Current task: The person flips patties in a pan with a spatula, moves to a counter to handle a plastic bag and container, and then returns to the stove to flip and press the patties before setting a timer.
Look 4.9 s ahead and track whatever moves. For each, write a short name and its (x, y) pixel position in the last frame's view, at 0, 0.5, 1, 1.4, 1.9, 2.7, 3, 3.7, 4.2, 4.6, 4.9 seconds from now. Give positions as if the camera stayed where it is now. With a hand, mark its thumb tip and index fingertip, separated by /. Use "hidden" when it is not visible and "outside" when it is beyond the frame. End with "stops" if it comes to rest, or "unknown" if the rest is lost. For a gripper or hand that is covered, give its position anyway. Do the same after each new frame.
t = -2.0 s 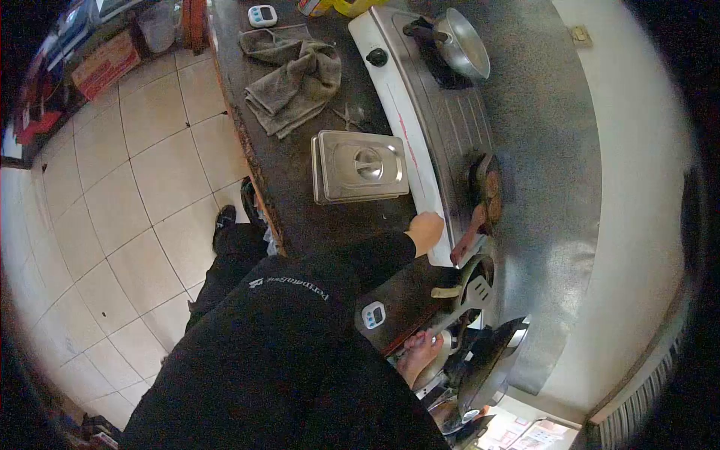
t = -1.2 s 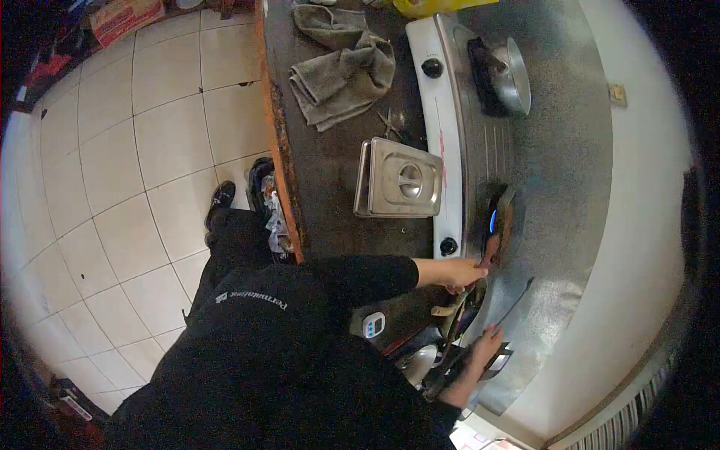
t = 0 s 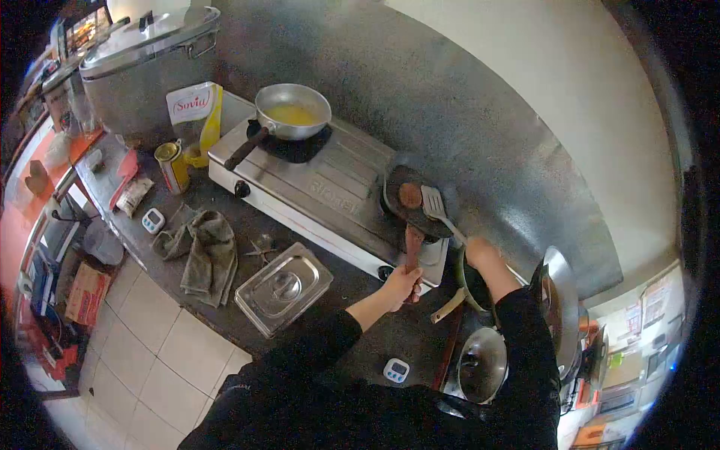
slotted metal spatula: (443, 217) (438, 195) (444, 184) (453, 232) (457, 231) (452, 206) (452, 208) (454, 196) (441, 220) (434, 212) (433, 198)
round brown patty: (409, 196) (409, 196) (409, 196) (409, 196) (409, 196) (409, 196) (409, 196) (422, 181) (417, 205) (417, 199) (418, 187)
round brown patty: (432, 206) (432, 189) (436, 194) (438, 224) (441, 221) (440, 198) (440, 200) (444, 221) stops
right hand: (471, 249)/(471, 249) (465, 224)/(463, 221) (461, 215)/(465, 211) (478, 258)/(479, 256) (479, 259)/(481, 259) (473, 236)/(473, 235) (469, 240)/(468, 238) (476, 227)/(474, 221) (476, 246)/(475, 242) (459, 244)/(459, 241) (452, 236)/(453, 228)

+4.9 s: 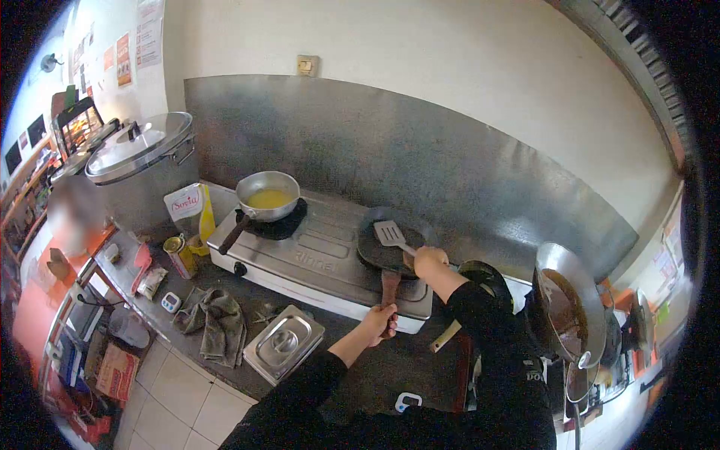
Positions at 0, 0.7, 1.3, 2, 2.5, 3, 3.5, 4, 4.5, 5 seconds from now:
slotted metal spatula: (398, 241) (396, 248) (424, 247) (420, 241) (420, 249) (426, 256) (428, 236) (398, 240) (410, 246) (400, 251)
dark frying pan with reddish-brown handle: (393, 242) (393, 245) (400, 247) (397, 241) (402, 244) (406, 244) (406, 247) (406, 245) (407, 248) (400, 244)
round brown patty: (386, 234) (384, 240) (386, 252) (386, 252) (386, 252) (396, 257) (397, 241) (389, 238) (399, 256) (390, 247)
round brown patty: (409, 259) (409, 259) (409, 259) (411, 235) (409, 244) stops
right hand: (425, 268)/(425, 261) (422, 270)/(423, 266) (456, 270)/(458, 260) (438, 265)/(440, 261) (442, 270)/(444, 269) (466, 265)/(462, 259) (456, 259)/(458, 256) (417, 251)/(419, 250) (435, 264)/(435, 261) (417, 266)/(421, 266)

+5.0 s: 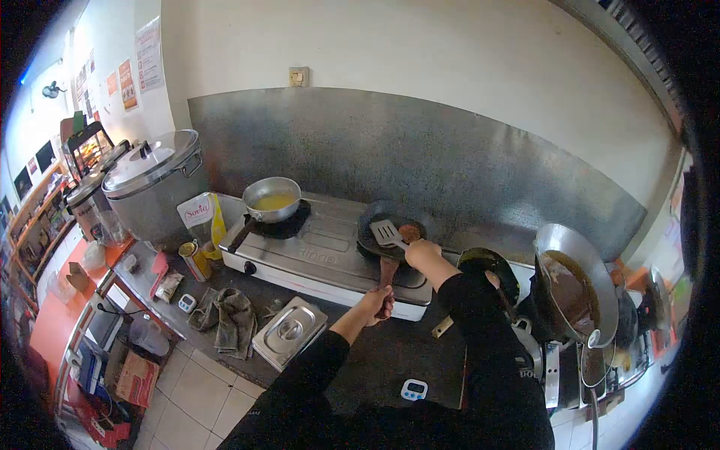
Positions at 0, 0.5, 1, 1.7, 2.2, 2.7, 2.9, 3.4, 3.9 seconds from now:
slotted metal spatula: (394, 238) (388, 226) (384, 239) (413, 236) (414, 243) (410, 231) (410, 233) (415, 247) (395, 243)
round brown patty: (385, 236) (380, 222) (376, 236) (382, 239) stops
right hand: (410, 252)/(415, 252) (403, 238)/(404, 234) (406, 256)/(414, 256) (432, 258)/(436, 256) (436, 268)/(438, 264) (430, 251)/(433, 250) (430, 252)/(432, 250) (441, 265)/(441, 264) (422, 267)/(423, 261)

